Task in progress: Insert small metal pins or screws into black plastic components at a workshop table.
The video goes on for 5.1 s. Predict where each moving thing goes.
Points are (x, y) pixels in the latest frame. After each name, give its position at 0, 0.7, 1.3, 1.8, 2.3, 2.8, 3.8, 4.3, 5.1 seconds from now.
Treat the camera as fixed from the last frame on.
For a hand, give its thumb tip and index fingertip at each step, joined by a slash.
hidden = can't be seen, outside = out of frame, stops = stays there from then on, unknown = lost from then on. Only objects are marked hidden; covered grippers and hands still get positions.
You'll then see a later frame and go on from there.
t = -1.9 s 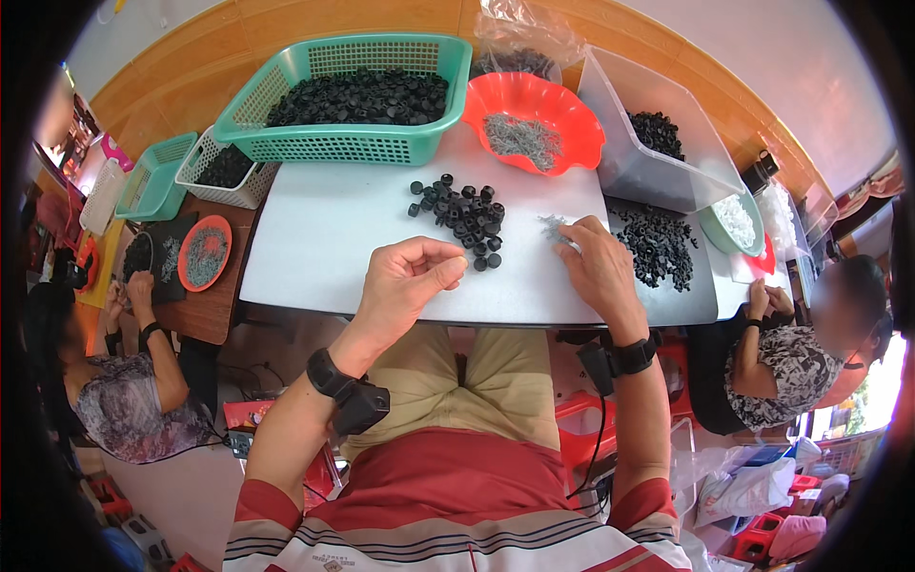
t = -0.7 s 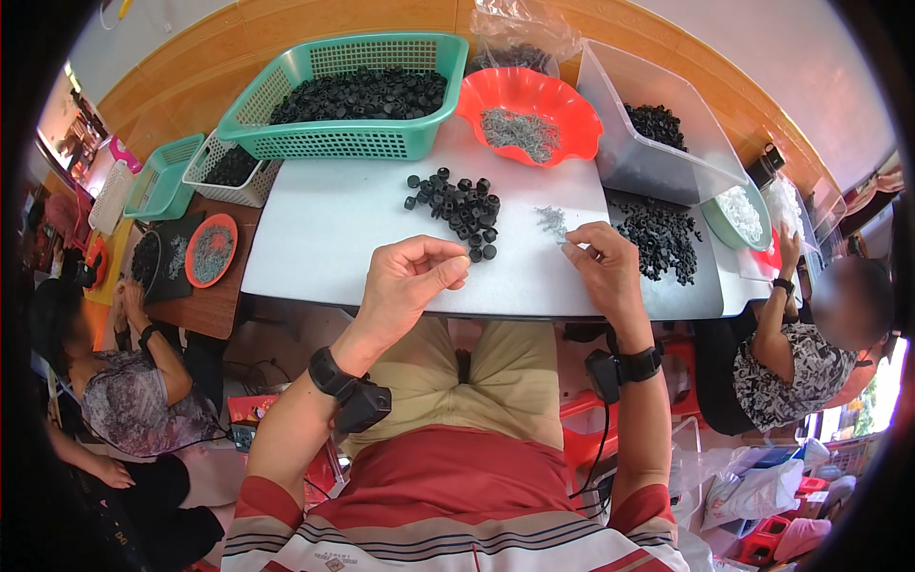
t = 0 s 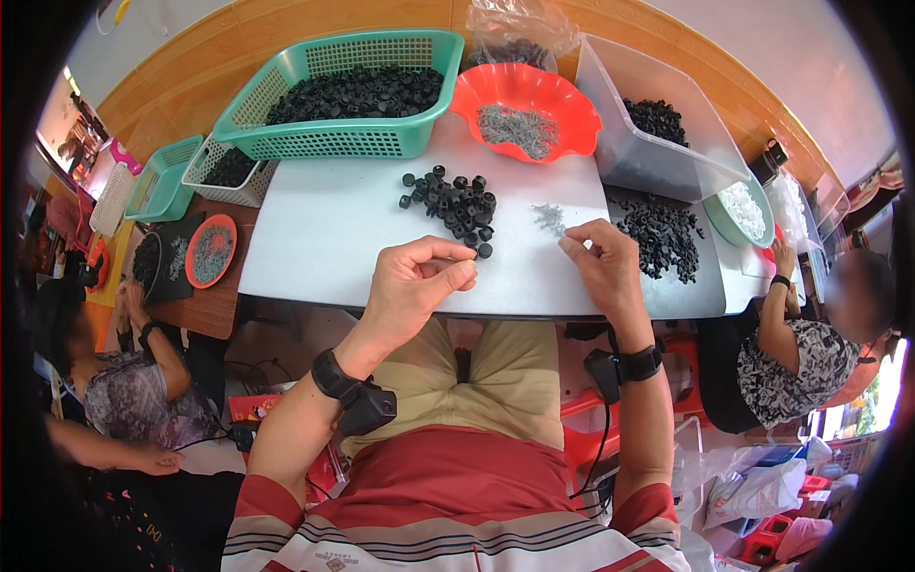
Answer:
small metal pin: (559, 239) (542, 269) (513, 299) (513, 305) (513, 309) (513, 311) hidden hidden hidden
left hand: (468, 268)/(472, 258) (492, 283)/(497, 268) (498, 307)/(505, 290) unknown
right hand: (567, 245)/(570, 236) (545, 276)/(548, 268) (520, 304)/(522, 293) (521, 311)/(522, 300) (524, 315)/(521, 302) (520, 320)/(514, 303) (500, 322)/(504, 282) (507, 315)/(506, 284) (508, 317)/(516, 297)

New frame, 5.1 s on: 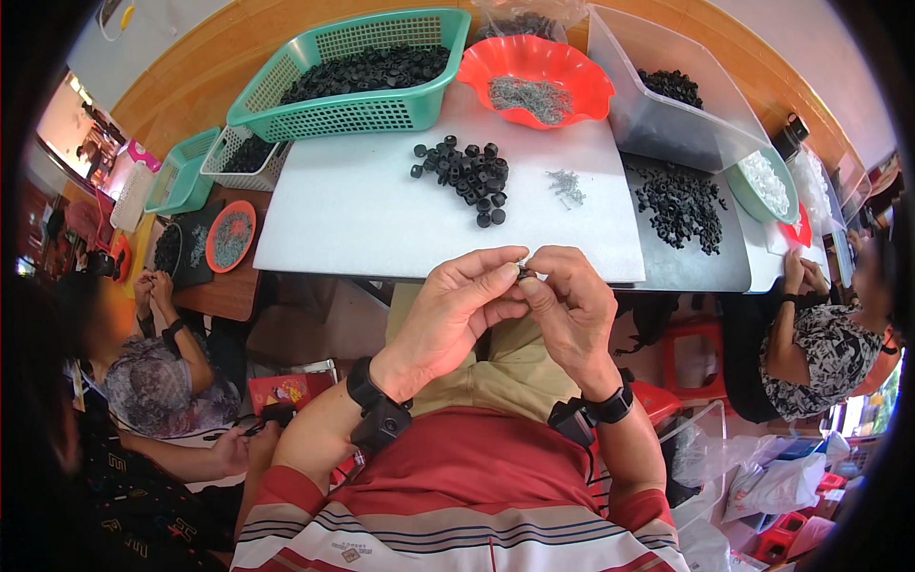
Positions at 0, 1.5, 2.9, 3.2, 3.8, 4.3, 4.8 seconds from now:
small black plastic insert: (528, 273) (529, 279) (562, 260) (555, 260) (553, 260) (545, 259) (541, 260)
small metal pin: hidden hidden (552, 258) (545, 256) (542, 257) (533, 257) (531, 258)
right hand: (522, 284)/(529, 262) (524, 286)/(533, 264) (560, 271)/(560, 255) (552, 269)/(553, 253) (553, 269)/(549, 253) (545, 268)/(544, 251) (541, 270)/(540, 252)

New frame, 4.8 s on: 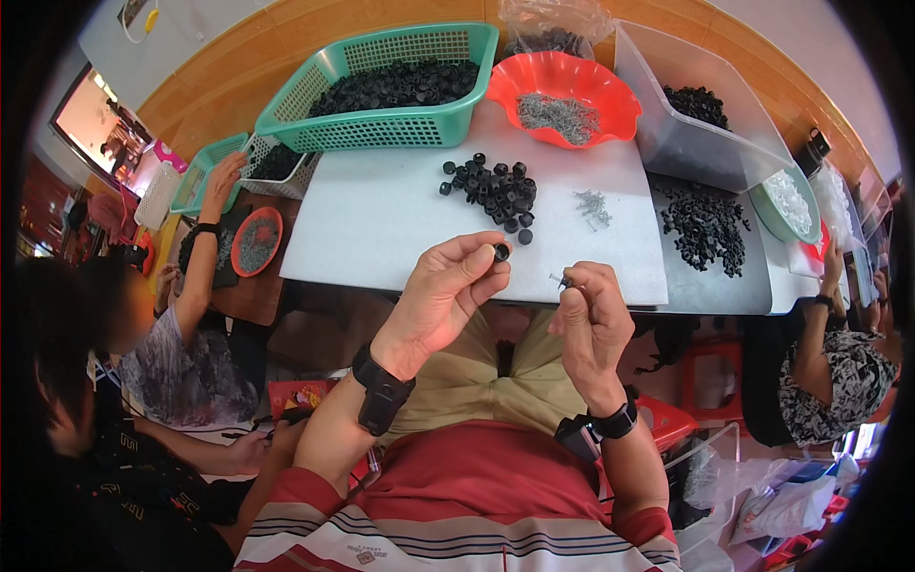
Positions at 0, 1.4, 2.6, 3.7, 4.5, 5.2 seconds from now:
black round plastic cap: (500, 252) (516, 267) (524, 274) (534, 281) (543, 294) (552, 317)
small black plastic insert: (566, 282) (527, 271) (534, 280) hidden hidden hidden
left hand: (480, 249)/(497, 236) (495, 265)/(510, 247) (506, 273)/(519, 260) (516, 281)/(531, 267) (530, 293)/(542, 286) (543, 309)/(536, 288)
right hand: (565, 291)/(566, 274) (529, 280)/(529, 261) (532, 291)/(534, 269) (539, 291)/(544, 272) (549, 297)/(553, 284) (542, 330)/(541, 301)

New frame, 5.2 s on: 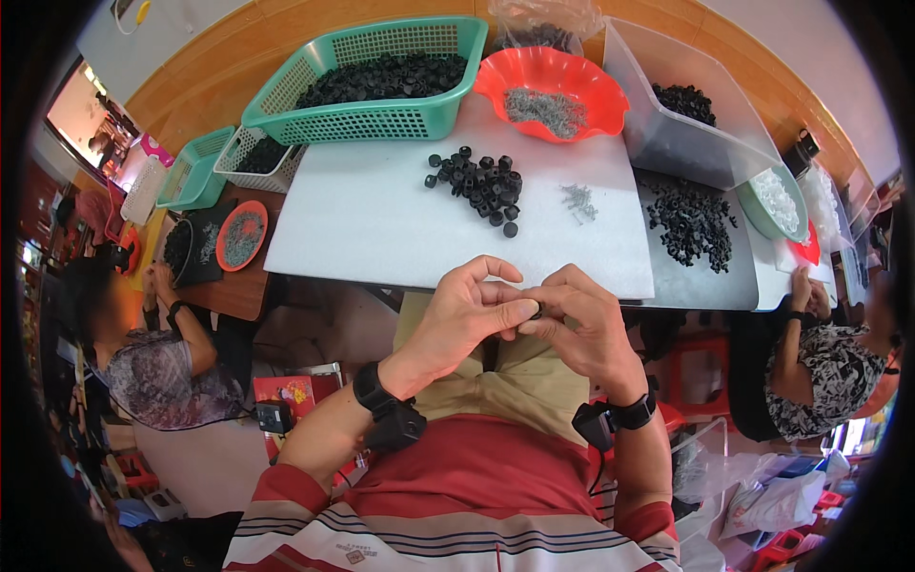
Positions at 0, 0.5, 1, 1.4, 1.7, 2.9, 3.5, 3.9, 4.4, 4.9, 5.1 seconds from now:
black round plastic cap: (538, 310) (531, 316) (520, 297) hidden hidden hidden hidden hidden hidden hidden hidden
black round plastic cap: (510, 230) (510, 230) (510, 230) (510, 230) (510, 230) (510, 230) (507, 230) (492, 234) stops
black round plastic cap: hidden hidden hidden hidden hidden (452, 219) (463, 234) (470, 238) stops
left hand: (528, 303)/(521, 282) (524, 312)/(518, 296) (512, 297)/(507, 287) (391, 97)/(381, 90) (391, 124)/(380, 108) (454, 231)/(451, 216) (470, 247)/(468, 229) (479, 251)/(477, 231) stops
right hand: (528, 325)/(526, 295) (520, 330)/(523, 311) (517, 331)/(519, 297) (535, 312)/(538, 291) (548, 300)/(549, 283) (554, 294)/(554, 279) (513, 246)/(521, 232) (524, 229)/(523, 213) (520, 230)/(523, 212) (520, 239)/(529, 222) (520, 240)/(532, 225)

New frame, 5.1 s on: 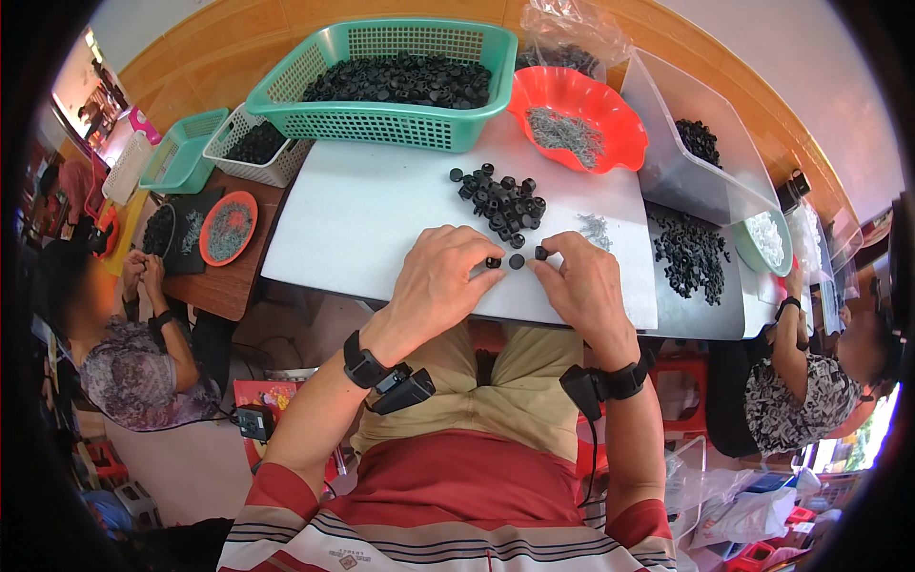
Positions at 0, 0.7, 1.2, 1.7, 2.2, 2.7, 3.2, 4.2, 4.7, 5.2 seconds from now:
small black plastic insert: hidden hidden hidden hidden hidden (557, 264) (559, 318) (551, 308) stops
small metal pin: hidden hidden hidden hidden hidden hidden hidden hidden (567, 291) (563, 313)
left hand: (496, 276)/(497, 256) (495, 274)/(497, 255) (493, 274)/(495, 253) (494, 277)/(494, 254) (501, 280)/(502, 257) (512, 285)/(515, 264) (544, 317)/(549, 307) (547, 317)/(556, 309) (535, 306)/(543, 294) (536, 313)/(546, 297)
right hand: (537, 264)/(549, 250) (541, 263)/(544, 243) (539, 264)/(553, 247) (543, 267)/(557, 246) (557, 269)/(558, 248) (550, 275)/(565, 261) (549, 330)/(556, 303) (598, 256)/(599, 257) (586, 292)/(588, 292) (574, 318)/(577, 315)

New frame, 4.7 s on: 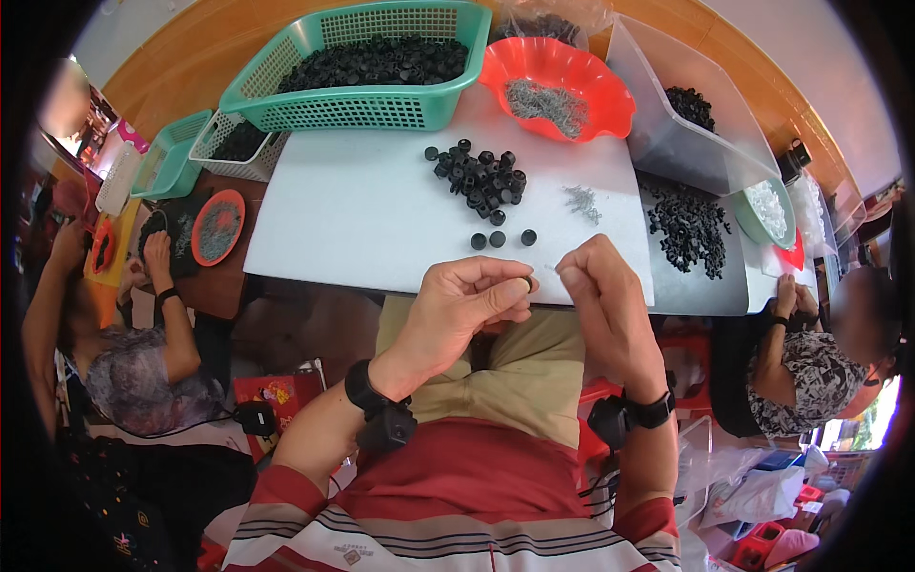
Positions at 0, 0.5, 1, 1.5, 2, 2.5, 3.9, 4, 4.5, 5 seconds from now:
black round plastic cap: (529, 237) (529, 237) (529, 237) (529, 237) (529, 237) (529, 237) hidden hidden (561, 261) (578, 297)
small black plastic insert: (530, 283) (534, 289) (541, 295) (545, 295) (550, 298) (549, 295) (600, 289) (601, 290) (607, 290) (598, 295)
small metal pin: (552, 269) (547, 293) hidden hidden hidden hidden (590, 282) (590, 282) (598, 284) (591, 294)
left hand: (517, 287)/(527, 274) (519, 294)/(530, 276) (533, 305)/(538, 290) (526, 286)/(537, 283) (530, 287)/(544, 280) (527, 286)/(544, 269) (523, 250)/(526, 232) (522, 250)/(525, 233) (549, 273)/(550, 262) (574, 307)/(575, 290)
right hand: (572, 270)/(574, 269) (559, 298)/(563, 294) (558, 302)/(561, 300) (541, 312)/(551, 282) (537, 313)/(549, 276) (544, 304)/(554, 283) (589, 300)/(603, 284) (590, 301)/(604, 284) (596, 300)/(609, 283) (594, 305)/(601, 288)

